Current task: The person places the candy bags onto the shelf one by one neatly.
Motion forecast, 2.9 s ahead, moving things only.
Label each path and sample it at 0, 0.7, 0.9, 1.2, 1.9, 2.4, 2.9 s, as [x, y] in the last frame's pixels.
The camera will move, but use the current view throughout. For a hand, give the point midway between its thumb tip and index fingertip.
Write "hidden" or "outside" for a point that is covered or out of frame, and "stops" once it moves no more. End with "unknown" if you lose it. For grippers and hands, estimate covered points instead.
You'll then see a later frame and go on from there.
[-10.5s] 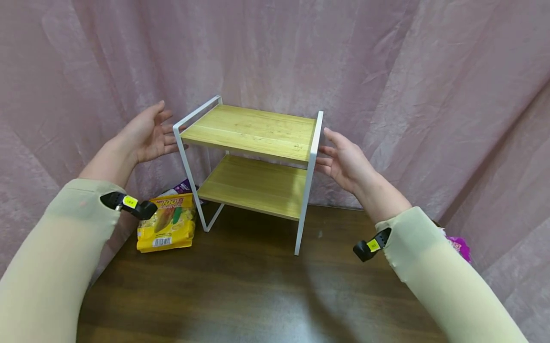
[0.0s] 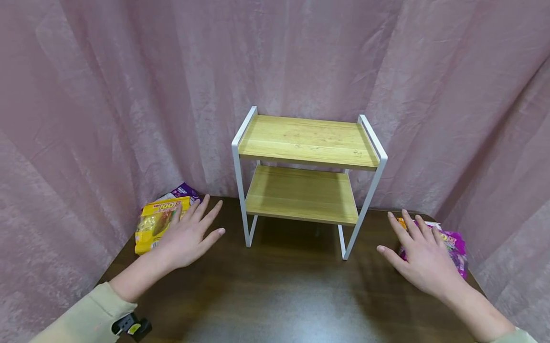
left hand: [221, 216] [220, 238] [219, 242] [219, 248] [228, 245] [245, 222] [235, 115]
right hand: [381, 229] [376, 252] unknown

